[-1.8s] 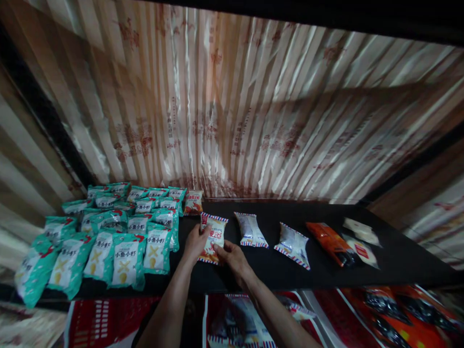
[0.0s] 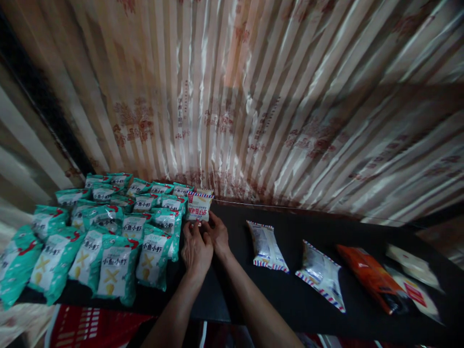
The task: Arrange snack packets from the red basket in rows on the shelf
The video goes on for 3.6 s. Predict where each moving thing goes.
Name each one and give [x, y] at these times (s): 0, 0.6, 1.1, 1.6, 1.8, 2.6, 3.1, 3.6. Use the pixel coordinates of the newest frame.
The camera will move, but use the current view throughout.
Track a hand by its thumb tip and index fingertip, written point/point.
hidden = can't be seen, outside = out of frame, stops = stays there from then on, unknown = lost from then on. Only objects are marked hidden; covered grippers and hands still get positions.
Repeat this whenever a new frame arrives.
cream snack packet with striped edges: [267, 246] [267, 246] [267, 246] [267, 246] [267, 246] [267, 246] [267, 246] [256, 244]
left hand: [203, 234]/[199, 223] [205, 230]/[200, 220] [199, 235]/[196, 224] [197, 237]/[200, 222] [197, 234]/[198, 220] [204, 226]/[202, 221] [224, 236]/[231, 231] [260, 255]/[262, 246]

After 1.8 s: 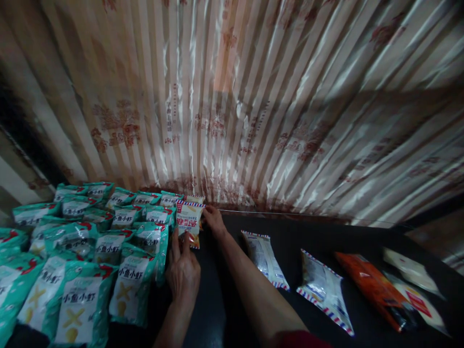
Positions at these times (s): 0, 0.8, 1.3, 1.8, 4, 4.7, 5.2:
cream snack packet with striped edges: [265, 259] [265, 259] [265, 259] [249, 256] outside outside outside
left hand: [186, 250]/[188, 233] [193, 241]/[191, 235] [216, 252]/[224, 244] [257, 272]/[258, 260] outside outside unknown
right hand: [201, 208]/[200, 209] [206, 213]/[204, 212] [233, 218]/[228, 214] [264, 255]/[262, 243] outside outside outside

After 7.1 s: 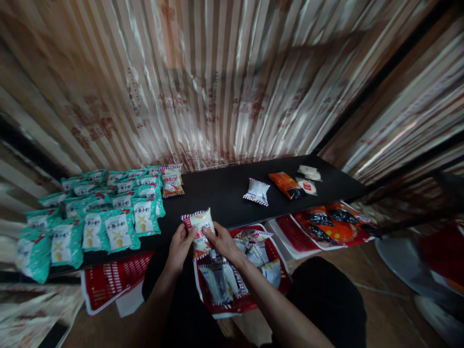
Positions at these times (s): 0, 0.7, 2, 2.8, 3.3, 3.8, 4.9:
cream snack packet with striped edges: [199, 232] [187, 219] [178, 195] [176, 190] [173, 191] stops
left hand: [198, 227]/[196, 223] [184, 219]/[187, 222] [175, 216]/[175, 204] [176, 215]/[177, 203] [175, 214]/[173, 201] stops
right hand: [203, 228]/[202, 229] [188, 223]/[188, 219] [177, 203]/[180, 200] [175, 198]/[179, 194] [173, 197]/[178, 191] [171, 198]/[175, 192] [177, 204]/[181, 193]

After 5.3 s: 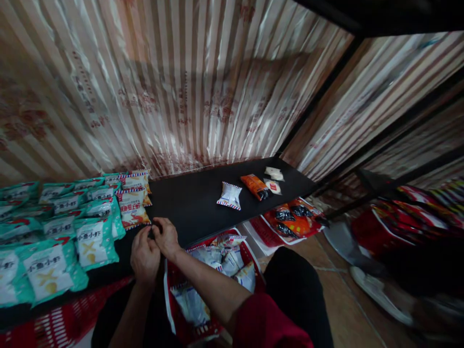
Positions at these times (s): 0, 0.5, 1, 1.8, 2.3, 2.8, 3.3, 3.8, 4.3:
cream snack packet with striped edges: hidden hidden [204, 262] [214, 273] [228, 279] [225, 280] [220, 284] [217, 284] [221, 287]
left hand: [148, 239]/[151, 227] [187, 252]/[192, 246] [204, 291]/[201, 266] [209, 295]/[213, 277] [213, 310]/[217, 291] [212, 304]/[210, 292] [213, 289]/[200, 284] [209, 293]/[198, 286] [217, 300]/[214, 283]
right hand: [154, 228]/[152, 220] [198, 246]/[188, 241] [213, 269]/[207, 261] [225, 262]/[220, 260] [227, 265]/[227, 272] [231, 277]/[233, 272] [231, 282]/[234, 273] [229, 268]/[231, 276] unknown

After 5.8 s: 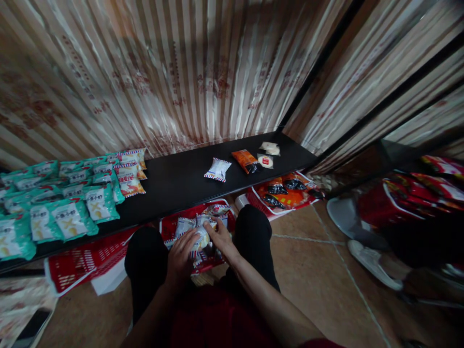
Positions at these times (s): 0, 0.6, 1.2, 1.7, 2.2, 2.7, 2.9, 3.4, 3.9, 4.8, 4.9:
cream snack packet with striped edges: [200, 238] [198, 247] [196, 245] [197, 228] [196, 228] [193, 227] [194, 223] [190, 220] [178, 213] [151, 200] [148, 198]
left hand: [197, 252]/[200, 235] [196, 238]/[200, 234] [198, 230]/[196, 234] [193, 225]/[194, 220] [194, 226]/[193, 224] [186, 222]/[188, 223] [186, 225]/[189, 226] [183, 230]/[184, 228] [171, 226]/[174, 222] [140, 216]/[140, 211] [138, 216]/[137, 211]

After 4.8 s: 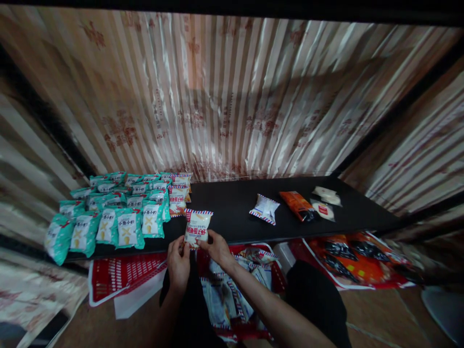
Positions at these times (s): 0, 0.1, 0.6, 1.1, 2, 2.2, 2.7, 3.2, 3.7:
cream snack packet with striped edges: [197, 228] [194, 226] [187, 217] [179, 211] [176, 208] stops
left hand: [186, 243]/[185, 238] [184, 243]/[182, 236] [184, 242]/[183, 230] [180, 236]/[177, 224] [177, 236]/[173, 222] [177, 236]/[172, 221] [177, 237]/[174, 219] stops
right hand: [199, 242]/[200, 236] [197, 239]/[197, 234] [188, 229]/[190, 225] [181, 223]/[183, 220] [179, 219]/[184, 207] [178, 218]/[182, 206] [179, 221]/[182, 210] [181, 218]/[186, 205] [179, 218]/[183, 205]

